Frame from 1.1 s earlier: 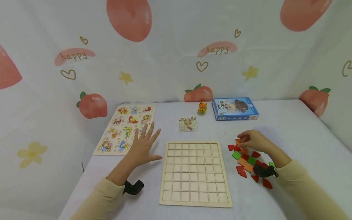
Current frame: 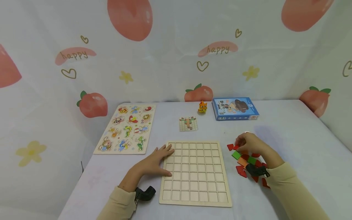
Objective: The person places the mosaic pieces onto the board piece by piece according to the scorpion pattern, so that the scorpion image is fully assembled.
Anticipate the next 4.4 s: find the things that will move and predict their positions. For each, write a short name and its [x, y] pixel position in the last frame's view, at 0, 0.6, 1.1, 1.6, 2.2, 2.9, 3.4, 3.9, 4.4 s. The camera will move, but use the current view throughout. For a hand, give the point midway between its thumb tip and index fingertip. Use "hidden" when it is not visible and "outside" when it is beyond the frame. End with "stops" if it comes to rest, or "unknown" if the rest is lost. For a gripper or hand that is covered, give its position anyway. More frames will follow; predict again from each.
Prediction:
red quarter-circle mosaic piece: [236, 148] [236, 148] [234, 143] [215, 141] [204, 142] [206, 146] stops
right hand: [235, 150] [235, 151] [232, 145] [215, 141] [204, 142] [205, 145] [206, 146] [206, 144] [220, 141]

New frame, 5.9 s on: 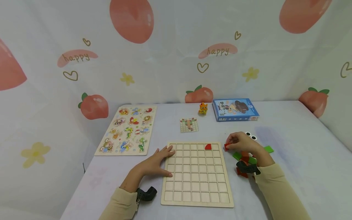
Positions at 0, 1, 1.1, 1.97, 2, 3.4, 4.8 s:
red quarter-circle mosaic piece: [227, 147] [215, 153] stops
green square mosaic piece: [237, 156] [237, 156] [237, 156] [237, 156] [237, 156] [236, 156] [212, 152]
right hand: [225, 147] [214, 153] [214, 153] [216, 149] [217, 148] [236, 159] [210, 151]

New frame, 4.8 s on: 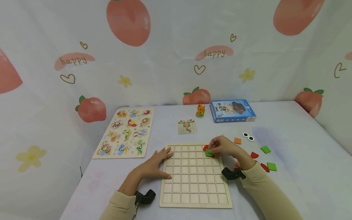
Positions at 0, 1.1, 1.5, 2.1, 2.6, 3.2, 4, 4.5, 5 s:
red quarter-circle mosaic piece: hidden [258, 164] [258, 164] [258, 164] [258, 164] [257, 164] [257, 164] [252, 160] [231, 152]
right hand: [208, 152] [206, 155] [206, 155] [224, 148] [242, 152] [254, 164] [255, 165] [250, 160] [230, 151]

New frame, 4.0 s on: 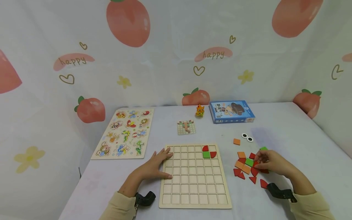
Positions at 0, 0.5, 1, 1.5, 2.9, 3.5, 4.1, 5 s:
red quarter-circle mosaic piece: [256, 164] [251, 161] [231, 153] [212, 152] [199, 155] stops
right hand: [254, 166] [249, 161] [229, 152] [209, 150] [195, 155] [213, 145] [230, 139] [236, 144]

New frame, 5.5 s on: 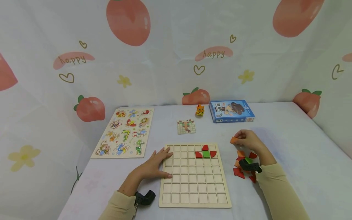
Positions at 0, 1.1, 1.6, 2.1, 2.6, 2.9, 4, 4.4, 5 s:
orange square mosaic piece: [234, 141] [207, 141] [194, 148] [192, 153] stops
right hand: [234, 141] [205, 141] [193, 147] [190, 152] [189, 155] [189, 154] [226, 156] [244, 162] [260, 170]

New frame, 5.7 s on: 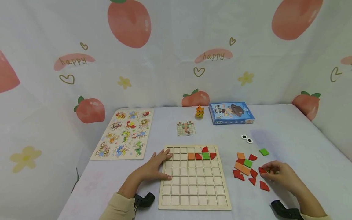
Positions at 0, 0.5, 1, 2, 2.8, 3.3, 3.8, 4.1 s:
red quarter-circle mosaic piece: [262, 171] [264, 166] [225, 151] [184, 154] stops
right hand: [261, 174] [261, 167] [223, 152] [182, 154] [180, 156] [182, 155] [203, 154] [220, 152]

